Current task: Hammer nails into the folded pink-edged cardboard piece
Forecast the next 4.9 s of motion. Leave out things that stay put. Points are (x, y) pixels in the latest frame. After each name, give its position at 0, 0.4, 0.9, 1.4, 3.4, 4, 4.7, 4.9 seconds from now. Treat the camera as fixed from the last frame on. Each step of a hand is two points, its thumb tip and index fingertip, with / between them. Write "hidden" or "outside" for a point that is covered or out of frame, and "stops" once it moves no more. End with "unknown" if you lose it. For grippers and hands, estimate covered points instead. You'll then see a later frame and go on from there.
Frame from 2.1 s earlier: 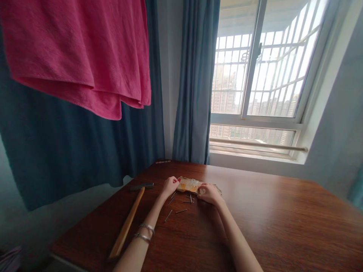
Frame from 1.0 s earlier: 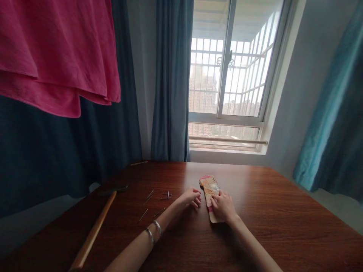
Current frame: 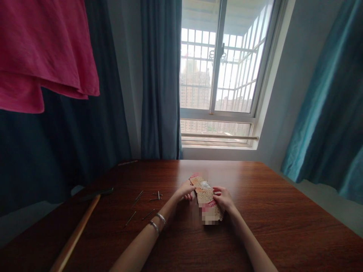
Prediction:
pink-edged cardboard piece: (206, 198) (204, 198) (203, 199) (205, 195) (213, 192) (222, 174) (217, 178) (211, 186)
plain brown cardboard piece: hidden hidden hidden (196, 200) hidden (201, 191) (199, 197) (199, 199)
left hand: (198, 187)/(195, 187) (194, 189)/(189, 180) (186, 187)/(181, 188) (187, 180)/(187, 180) unknown
right hand: (214, 196)/(211, 188) (214, 194)/(209, 189) (219, 214)/(218, 189) (219, 214)/(217, 188) (224, 190)/(224, 184) (233, 181)/(231, 174) (230, 184)/(226, 177) (226, 188)/(221, 182)

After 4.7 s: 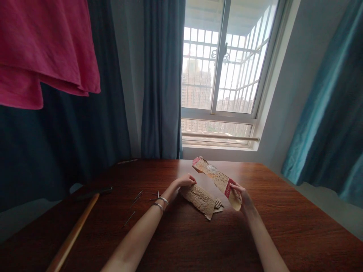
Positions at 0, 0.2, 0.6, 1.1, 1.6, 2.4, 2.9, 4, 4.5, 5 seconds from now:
pink-edged cardboard piece: (217, 179) (211, 187) (203, 200) (205, 201) (206, 200) (204, 201) stops
plain brown cardboard piece: (199, 198) (199, 200) (197, 209) hidden hidden hidden hidden hidden hidden hidden
right hand: (231, 185)/(226, 178) (227, 190)/(222, 183) (215, 198)/(214, 193) (213, 199)/(212, 197) (213, 199)/(214, 194) (212, 203)/(214, 196) (214, 198)/(217, 190) (228, 191)/(225, 189) (228, 191)/(224, 190) (220, 193)/(218, 193)

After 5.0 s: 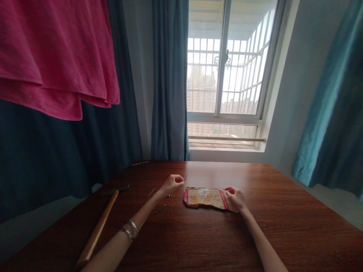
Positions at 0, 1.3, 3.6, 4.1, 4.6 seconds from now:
metal nail: (185, 179) (211, 186) (207, 188) stops
left hand: (183, 183)/(183, 184) (209, 188)/(210, 189) (207, 190)/(208, 191) stops
right hand: (226, 191)/(224, 190) (211, 186)/(209, 187) (150, 215)/(145, 210) (83, 252)/(103, 223) (75, 253)/(96, 230)

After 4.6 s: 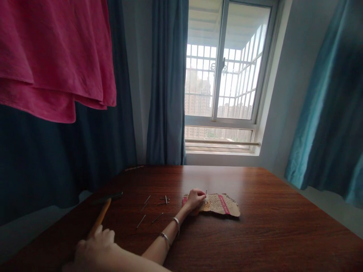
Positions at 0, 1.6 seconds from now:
wooden-handled hammer: (98, 223) (224, 201)
right hand: outside/(84, 245) (222, 203)/(220, 206)

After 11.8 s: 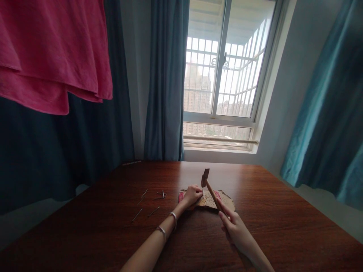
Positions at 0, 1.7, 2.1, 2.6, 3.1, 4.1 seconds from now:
wooden-handled hammer: (218, 204) (218, 205) (218, 204) (218, 205) (229, 200) (241, 207)
left hand: (202, 193)/(203, 196) (202, 193)/(203, 196) (202, 193)/(203, 196) (203, 193)/(204, 195) (202, 192)/(203, 194) (201, 210)/(200, 190)
right hand: (218, 211)/(216, 198) (218, 211)/(216, 198) (219, 210)/(216, 197) (218, 211)/(214, 198) (230, 209)/(230, 202) (243, 213)/(244, 213)

